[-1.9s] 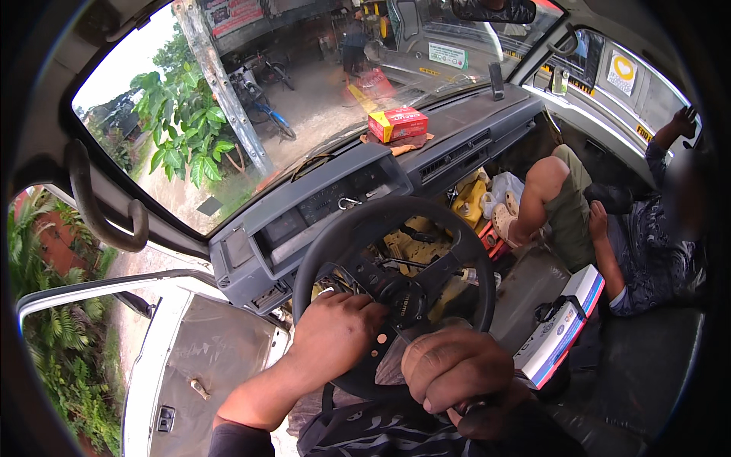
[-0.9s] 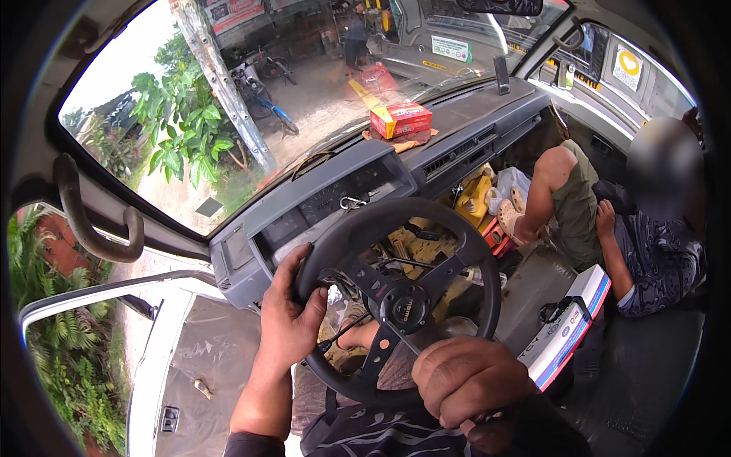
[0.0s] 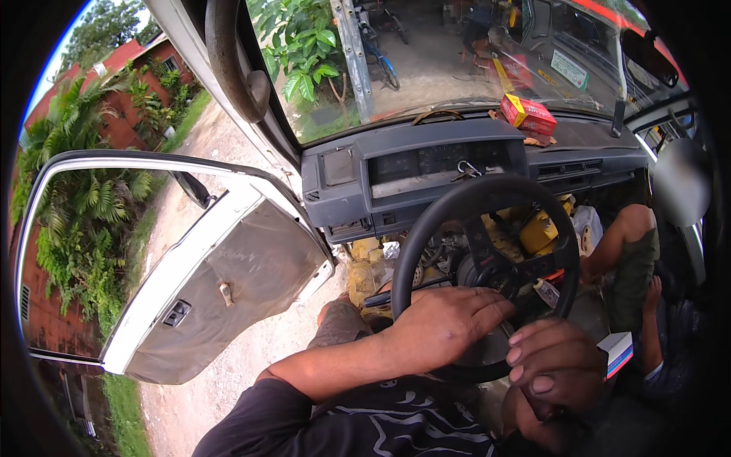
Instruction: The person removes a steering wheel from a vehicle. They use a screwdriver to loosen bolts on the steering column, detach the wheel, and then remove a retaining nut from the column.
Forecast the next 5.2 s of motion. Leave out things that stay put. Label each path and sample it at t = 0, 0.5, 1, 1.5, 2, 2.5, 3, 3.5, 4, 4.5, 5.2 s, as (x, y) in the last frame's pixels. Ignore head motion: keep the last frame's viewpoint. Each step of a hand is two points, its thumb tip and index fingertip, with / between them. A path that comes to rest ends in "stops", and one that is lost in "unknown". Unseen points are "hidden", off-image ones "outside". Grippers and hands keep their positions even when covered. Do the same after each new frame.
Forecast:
black three-spoke steering wheel: (487, 278) (512, 281) (533, 285) (529, 283) (524, 282) (518, 283) (505, 281) (503, 279) (503, 280) (511, 284) (515, 283)
red-handled screwdriver: (529, 383) (561, 374) hidden hidden hidden (533, 387) (543, 378) (535, 392) (529, 378) (591, 365) (562, 356)
left hand: (482, 330)/(508, 304) (476, 323)/(500, 302) (473, 312)/(486, 291) (471, 316)/(489, 303) (463, 321)/(489, 297) (471, 311)/(490, 289) (465, 308)/(480, 288) (463, 304)/(477, 285) (464, 302)/(478, 285) (468, 284)/(477, 264) (337, 155)/(328, 144)
right hand: (528, 426)/(528, 396) (515, 413)/(562, 375) (484, 419)/(524, 382) (470, 424)/(509, 387) (471, 415)/(537, 389) (483, 422)/(534, 398) (508, 438)/(532, 417) (511, 423)/(512, 395) (507, 424)/(516, 396) (628, 423)/(615, 401) (592, 414)/(572, 393)

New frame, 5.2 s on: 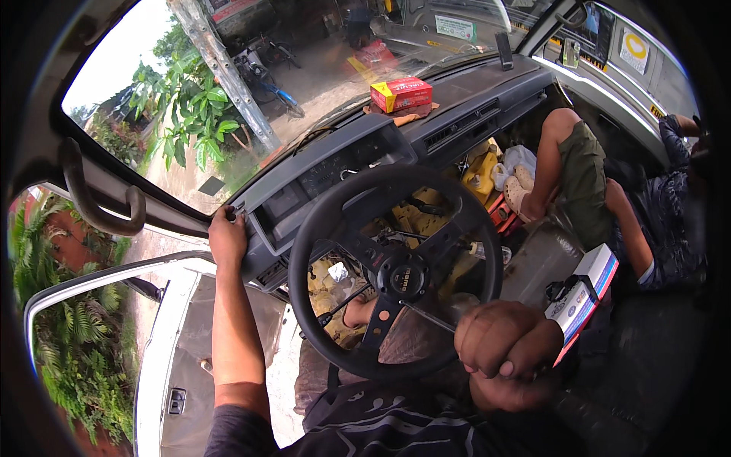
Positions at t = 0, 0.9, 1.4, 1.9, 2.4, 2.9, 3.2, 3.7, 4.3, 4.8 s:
black three-spoke steering wheel: (397, 274) (397, 274) (396, 269) (386, 272) (386, 279) (405, 280) (410, 275) (431, 276) (480, 294) (450, 289)
red-handled screwdriver: (466, 335) (442, 339) (450, 350) (409, 341) (426, 389) (409, 386) (405, 385) hidden hidden hidden
left hand: (240, 213)/(230, 207) (245, 214)/(237, 212) (323, 272)/(297, 227) (338, 239)/(328, 192) (362, 285)/(368, 237) (408, 330)/(430, 303) (389, 324)/(411, 296) (386, 326)/(393, 305) (408, 327)/(422, 291) (376, 337)/(393, 297)
right hand: (535, 386)/(504, 367) (460, 401)/(452, 378) (462, 421)/(447, 386) (421, 436)/(404, 411) (387, 449)/(357, 413) (402, 449)/(387, 428) (374, 423)/(378, 398) (365, 413)/(381, 390) (394, 440)/(380, 395) (401, 448)/(382, 381)

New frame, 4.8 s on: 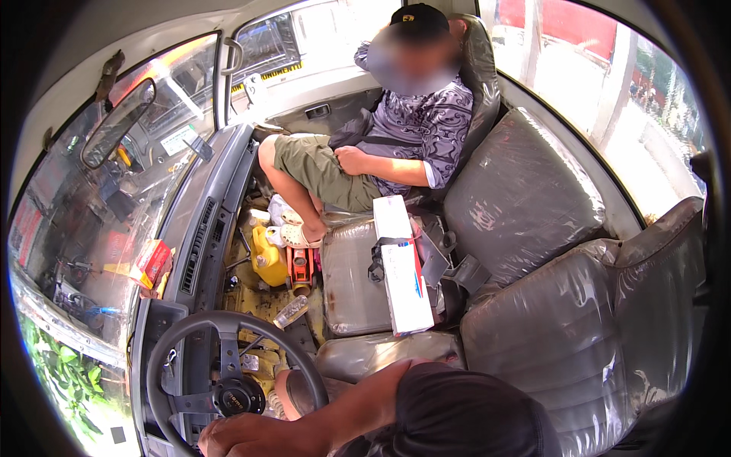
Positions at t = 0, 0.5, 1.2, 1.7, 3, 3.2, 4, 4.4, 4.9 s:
black three-spoke steering wheel: (236, 394) (233, 393) (232, 393) (194, 411) (181, 411) (178, 409) (202, 405) (214, 404) (211, 409)
red-handled screwdriver: hidden hidden hidden (243, 407) (222, 420) (225, 418) (235, 446) (235, 431) (259, 426)
left hand: (270, 447)/(250, 415) (267, 448)/(249, 422) (262, 433)/(250, 414) (242, 434)/(227, 430) (153, 431)/(138, 420) (194, 426)/(158, 403) (259, 436)/(234, 401) (266, 418)/(253, 402) (266, 413)/(258, 405)
right hand: outside outside outside (317, 396)/(262, 402) (261, 435)/(243, 428) (254, 453)/(253, 455) outside outside/(204, 424) (256, 456)/(211, 416)

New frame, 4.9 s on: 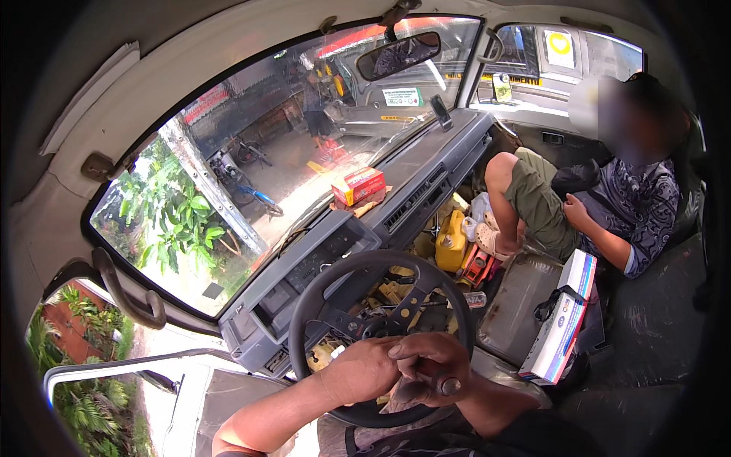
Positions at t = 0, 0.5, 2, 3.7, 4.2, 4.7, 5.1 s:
red-handled screwdriver: (432, 377) (437, 371) (437, 375) (473, 396) hidden hidden hidden
black horn retaining ring: hidden hidden hidden (388, 342) (376, 350) (390, 382) (420, 362)
left hand: (402, 367)/(402, 357) (394, 371)/(397, 359) (395, 366)/(395, 355) (382, 358)/(388, 346) (362, 338)/(359, 325) (355, 346)/(351, 335) (237, 318)/(233, 315)
right hand: (381, 399)/(390, 345) (393, 385)/(416, 352) (396, 399)/(404, 356) (485, 375)/(495, 356) (421, 367)/(422, 331) (394, 374)/(389, 341) (428, 355)/(412, 339)

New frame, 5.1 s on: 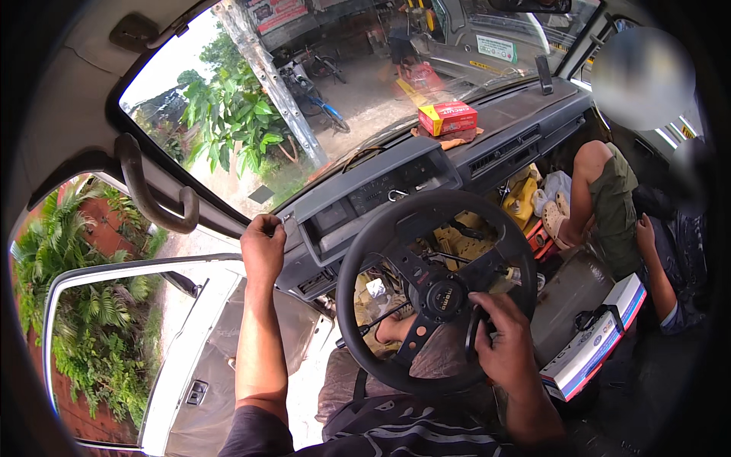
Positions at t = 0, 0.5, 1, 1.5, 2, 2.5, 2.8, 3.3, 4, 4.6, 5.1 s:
black three-spoke steering wheel: (440, 296) (440, 296) (442, 305) (433, 290) (435, 296) (443, 298) (429, 284) (432, 282) (435, 282) (453, 289) (499, 365)
round black horn button: (447, 298) (443, 299) (458, 304) (466, 314) (471, 332) (475, 307) (473, 310) (461, 312) (483, 309) (529, 330) (594, 326)
black horn retaining ring: (473, 332) (449, 331) (457, 338) (467, 348) (479, 355) (501, 329) (502, 331) (494, 329) (513, 323) (554, 340) (604, 362)
left hand: (282, 227)/(278, 223) (292, 244)/(284, 230) (385, 330)/(357, 280) (368, 309)/(349, 263) (367, 315)/(347, 270) (368, 303)/(374, 285) (344, 284)/(351, 273) (401, 321)/(428, 296) (414, 320)/(427, 294) (385, 294)/(369, 254) (441, 391)/(451, 355)
right hand: (480, 327)/(473, 304) (455, 319)/(449, 279) (455, 326)/(458, 281) (462, 336)/(471, 291) (467, 340)/(477, 317) (484, 301)/(474, 287) (481, 309)/(477, 292) (473, 307)/(463, 295) (493, 300)/(482, 291) (555, 315)/(526, 302) (601, 345)/(606, 331)

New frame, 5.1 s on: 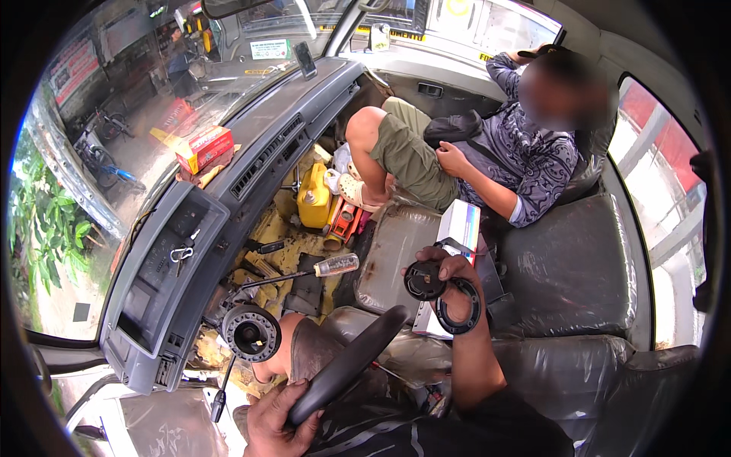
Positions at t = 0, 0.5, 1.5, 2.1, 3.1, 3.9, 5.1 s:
black three-spoke steering wheel: (348, 366) (328, 361) (343, 378) (345, 375) (402, 337) stops
round black horn button: (424, 280) (410, 262) (412, 248) stops
black horn retaining ring: (458, 305) (436, 296) (413, 262) hidden (411, 266) stops
left hand: (318, 414)/(297, 383) (297, 410)/(269, 381) (309, 430)/(293, 401) (328, 421)/(309, 383) (279, 357)/(231, 314) (274, 357)/(227, 321) (243, 347)/(236, 333)
right hand: (443, 292)/(441, 277) (420, 269)/(422, 251) (418, 243)/(415, 239) (403, 276)/(386, 266) (424, 303)/(441, 297) (376, 310)/(380, 274) (265, 324)/(256, 303)

